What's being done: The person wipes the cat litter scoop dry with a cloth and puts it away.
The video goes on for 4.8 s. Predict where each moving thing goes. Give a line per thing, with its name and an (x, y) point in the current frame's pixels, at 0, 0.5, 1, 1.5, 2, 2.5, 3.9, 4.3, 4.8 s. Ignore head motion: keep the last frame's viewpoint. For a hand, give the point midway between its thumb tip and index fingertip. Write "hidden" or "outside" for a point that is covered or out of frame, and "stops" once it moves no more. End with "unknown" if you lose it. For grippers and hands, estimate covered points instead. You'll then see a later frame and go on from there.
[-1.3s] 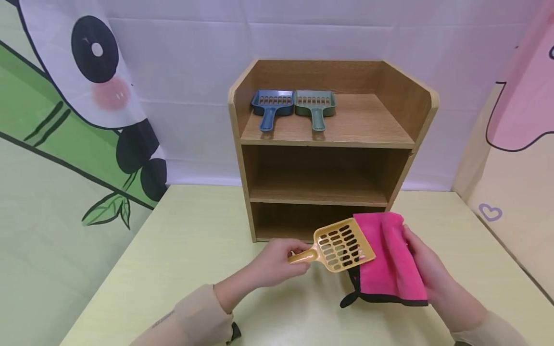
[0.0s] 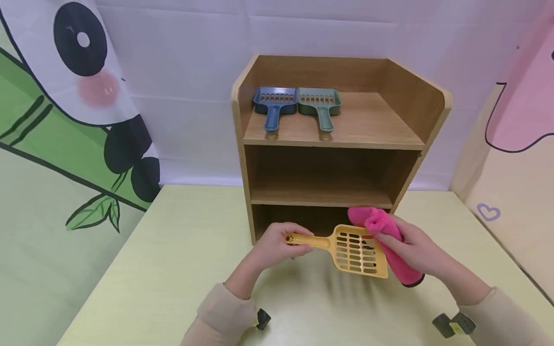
yellow litter scoop: (349, 248) (352, 268) (347, 256) (349, 268) (348, 266) (343, 259) (342, 259) (347, 272) (348, 269)
pink cloth with black trim: (387, 241) (369, 254) (380, 251) (369, 254) (372, 255) (385, 263) (385, 261) (373, 261) (370, 258)
left hand: (305, 243) (313, 254) (306, 249) (310, 253) (307, 251) (302, 247) (301, 246) (307, 253) (308, 252)
right hand: (362, 228) (329, 249) (348, 245) (334, 254) (330, 253) (342, 252) (344, 249) (332, 257) (333, 251)

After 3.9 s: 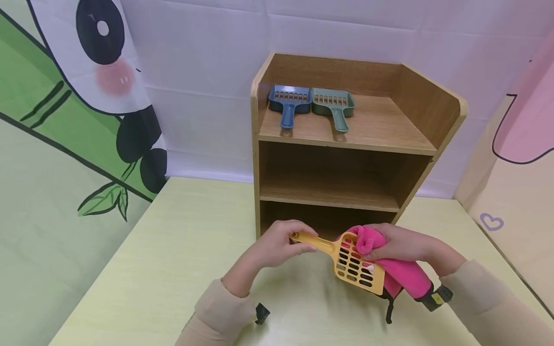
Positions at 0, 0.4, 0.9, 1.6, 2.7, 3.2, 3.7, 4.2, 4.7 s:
yellow litter scoop: (349, 259) (353, 271) (354, 268) (350, 254) (360, 221) (364, 218) stops
pink cloth with black trim: (390, 262) (379, 262) (376, 259) (383, 256) (385, 244) (367, 240) (393, 230) (373, 239) (359, 243)
left hand: (308, 244) (315, 251) (315, 250) (309, 242) (316, 235) (327, 245) stops
right hand: (350, 250) (338, 256) (339, 250) (358, 238) (393, 212) (370, 212) (394, 210) (373, 213) (356, 218)

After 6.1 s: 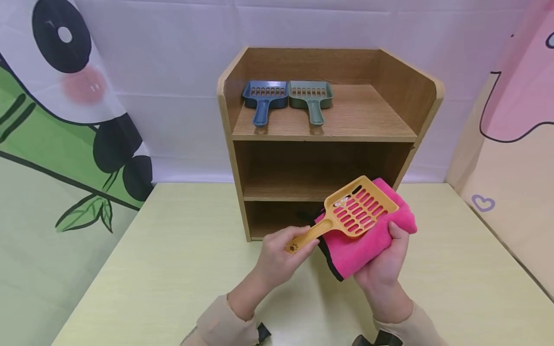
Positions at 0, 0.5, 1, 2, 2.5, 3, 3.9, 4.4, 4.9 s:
yellow litter scoop: (351, 211) (351, 212) (350, 214) (352, 230) (346, 231) (339, 228) (344, 231) (334, 228) (334, 231)
pink cloth with black trim: (369, 236) (364, 234) (359, 232) (369, 230) (362, 235) (368, 231) (368, 227) (368, 226) (365, 223)
left hand: (307, 238) (309, 239) (319, 248) (297, 239) (293, 237) (286, 233) (293, 236) (287, 233) (296, 237)

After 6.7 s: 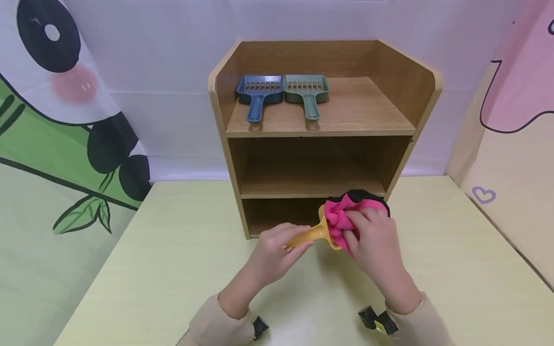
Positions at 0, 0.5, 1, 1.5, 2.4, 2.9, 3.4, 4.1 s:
yellow litter scoop: (326, 229) (329, 223) (328, 229) (334, 224) (338, 234) (337, 225) (341, 222) (358, 150)
pink cloth with black trim: (353, 216) (370, 221) (360, 222) (373, 216) (368, 234) (369, 216) (396, 219) (380, 247)
left hand: (305, 238) (301, 235) (308, 239) (304, 236) (305, 242) (304, 235) (297, 232) (312, 169)
right hand: (337, 219) (355, 210) (333, 221) (360, 204) (344, 218) (354, 198) (382, 198) (367, 229)

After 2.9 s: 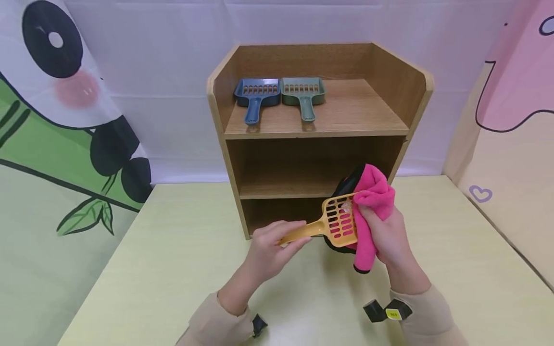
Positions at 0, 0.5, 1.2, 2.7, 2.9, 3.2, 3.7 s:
yellow litter scoop: (333, 224) (337, 221) (352, 150) (353, 110) (351, 107) (349, 103) (350, 97)
pink cloth with black trim: (365, 215) (391, 217) (377, 246) hidden hidden (372, 274) (372, 277)
left hand: (301, 234) (295, 231) (307, 169) (366, 140) (364, 135) (359, 129) (359, 120)
right hand: (351, 198) (378, 197) (364, 227) unknown

